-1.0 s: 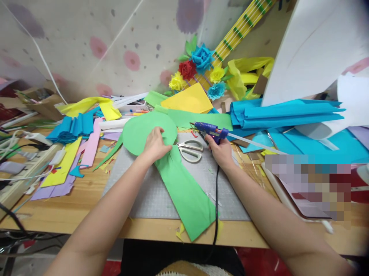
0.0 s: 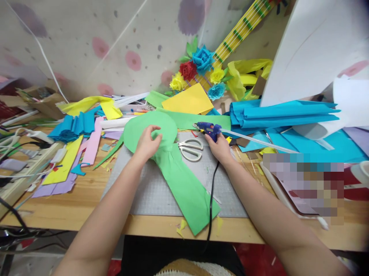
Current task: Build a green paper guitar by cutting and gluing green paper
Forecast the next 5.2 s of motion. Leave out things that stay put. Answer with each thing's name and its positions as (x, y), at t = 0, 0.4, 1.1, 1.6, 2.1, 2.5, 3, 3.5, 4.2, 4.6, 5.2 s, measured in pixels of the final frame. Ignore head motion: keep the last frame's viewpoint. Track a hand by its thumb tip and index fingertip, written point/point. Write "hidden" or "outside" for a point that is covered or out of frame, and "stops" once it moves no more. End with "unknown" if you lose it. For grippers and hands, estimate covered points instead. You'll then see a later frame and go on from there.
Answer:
left hand: (159, 135)/(159, 131) (156, 142)/(149, 144) (160, 147)/(153, 142) (156, 149)/(150, 143) (155, 155)/(149, 143) (153, 155)/(147, 145) (157, 150)/(147, 144) (151, 155)/(145, 144) (154, 152)/(146, 143) (147, 141)/(145, 144) (159, 147)/(152, 150)
right hand: (205, 134)/(209, 132) (202, 139)/(206, 137) (194, 152)/(196, 150) (166, 154)/(164, 148) (169, 151)/(167, 147) (166, 153)/(163, 149) (167, 154)/(162, 149) (170, 152)/(165, 149) (173, 149)/(168, 146) (179, 144)/(177, 139) (176, 145)/(174, 138)

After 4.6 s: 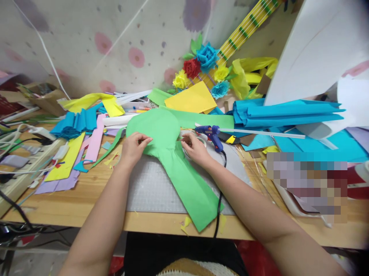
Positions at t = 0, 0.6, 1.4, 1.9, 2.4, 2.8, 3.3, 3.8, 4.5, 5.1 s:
green paper guitar: (168, 151) (168, 151) (167, 152) (161, 128) (139, 106) (128, 102) (123, 107) (119, 116) (120, 150) (117, 149)
left hand: (150, 138)/(149, 141) (162, 144)/(156, 147) (149, 132)/(148, 149) (147, 136)/(143, 151) (149, 130)/(146, 142) (138, 129)/(141, 136) (140, 130)/(141, 138) (156, 142)/(149, 138) (157, 143)/(151, 139) (152, 150)/(160, 147)
right hand: (183, 142)/(180, 137) (179, 143)/(177, 135) (168, 141)/(181, 128) (172, 121)/(186, 113) (163, 109)/(171, 105) (169, 152)/(170, 135) (171, 148)/(174, 133) (180, 142)/(178, 128) (182, 144)/(179, 141) (188, 158)/(182, 150)

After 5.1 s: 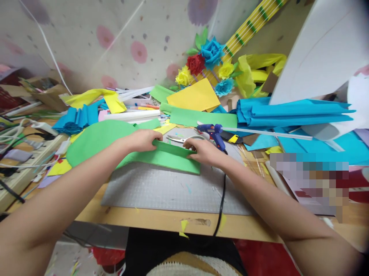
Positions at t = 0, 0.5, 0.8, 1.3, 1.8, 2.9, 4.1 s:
left hand: (153, 147)/(161, 145) (155, 149)/(159, 146) (154, 149)/(159, 147) (158, 150)/(163, 148) (169, 163)/(170, 154) (169, 171)/(178, 158) (171, 170)/(179, 161)
right hand: (189, 156)/(183, 149) (191, 158)/(185, 153) (193, 159)/(185, 154) (192, 159)/(185, 152) (191, 161)/(179, 155) (205, 168)/(197, 161) (209, 167)/(199, 160)

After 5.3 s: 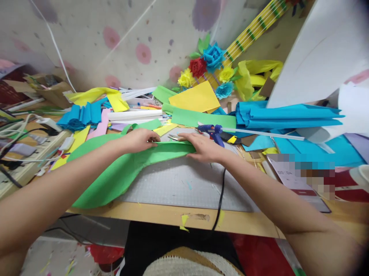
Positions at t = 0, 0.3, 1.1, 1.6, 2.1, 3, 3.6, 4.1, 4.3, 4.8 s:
green paper guitar: (125, 163) (123, 169) (122, 170) (122, 169) (121, 172) stops
blue hot glue gun: (213, 132) (213, 132) (213, 132) (213, 132) (213, 133) (201, 111) (140, 128) stops
left hand: (155, 145)/(158, 143) (152, 146)/(160, 142) (147, 148)/(150, 142) (140, 148)/(131, 145) (135, 150)/(132, 147) (135, 159)/(140, 156) (136, 161)/(142, 157) stops
right hand: (188, 155)/(176, 137) (186, 147)/(173, 134) (186, 142)/(176, 122) (198, 150)/(193, 138) (216, 144)/(221, 144) (195, 117)/(195, 123) (140, 136)/(148, 134) stops

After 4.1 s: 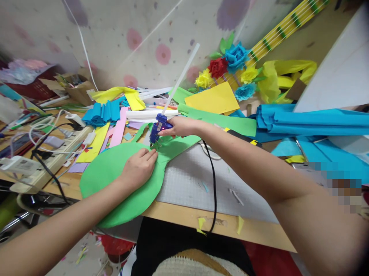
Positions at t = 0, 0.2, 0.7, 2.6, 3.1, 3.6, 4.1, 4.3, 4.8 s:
green paper guitar: (138, 167) (139, 167) (138, 167) (142, 170) (138, 160) (138, 150) (147, 141) stops
blue hot glue gun: (160, 127) (160, 127) (160, 127) (244, 130) (244, 130) (237, 135) stops
left hand: (155, 158)/(159, 155) (155, 158)/(159, 155) (154, 158)/(161, 156) (171, 152)/(166, 129) (179, 151)/(176, 142) (173, 144)/(180, 136) (175, 155)/(186, 149) (170, 146)/(173, 138) (164, 144)/(158, 131)
right hand: (158, 135)/(166, 133) (157, 135)/(166, 133) (158, 135)/(167, 134) (238, 132)/(237, 138) (238, 134)/(237, 139) (230, 137)/(235, 139) (223, 157)/(231, 157) (196, 140)/(197, 135) (162, 129)/(166, 128)

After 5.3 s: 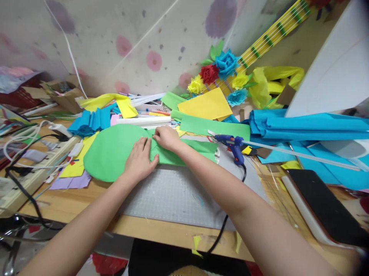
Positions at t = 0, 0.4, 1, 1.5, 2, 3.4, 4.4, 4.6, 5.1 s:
green paper guitar: (135, 151) (136, 151) (137, 150) (137, 151) (125, 154) (120, 145) (118, 148) (121, 146) (121, 146)
black and yellow utility knife: (246, 150) (246, 150) (246, 150) (246, 150) (246, 150) (267, 116) (227, 131) (263, 122) (268, 107)
left hand: (157, 154)/(150, 139) (157, 155)/(152, 139) (146, 141)/(141, 130) (184, 150)/(185, 139) (172, 151)/(175, 152) (164, 147)/(168, 146) (178, 161)/(186, 155) (226, 185)/(242, 180) (278, 193)/(295, 192)
right hand: (153, 136)/(155, 136) (153, 137)/(155, 137) (191, 141)/(190, 136) (207, 147)/(204, 140) (211, 154)/(207, 151) (270, 127)/(268, 128) (231, 144)/(234, 140) (265, 140)/(267, 135) (265, 113)/(268, 118)

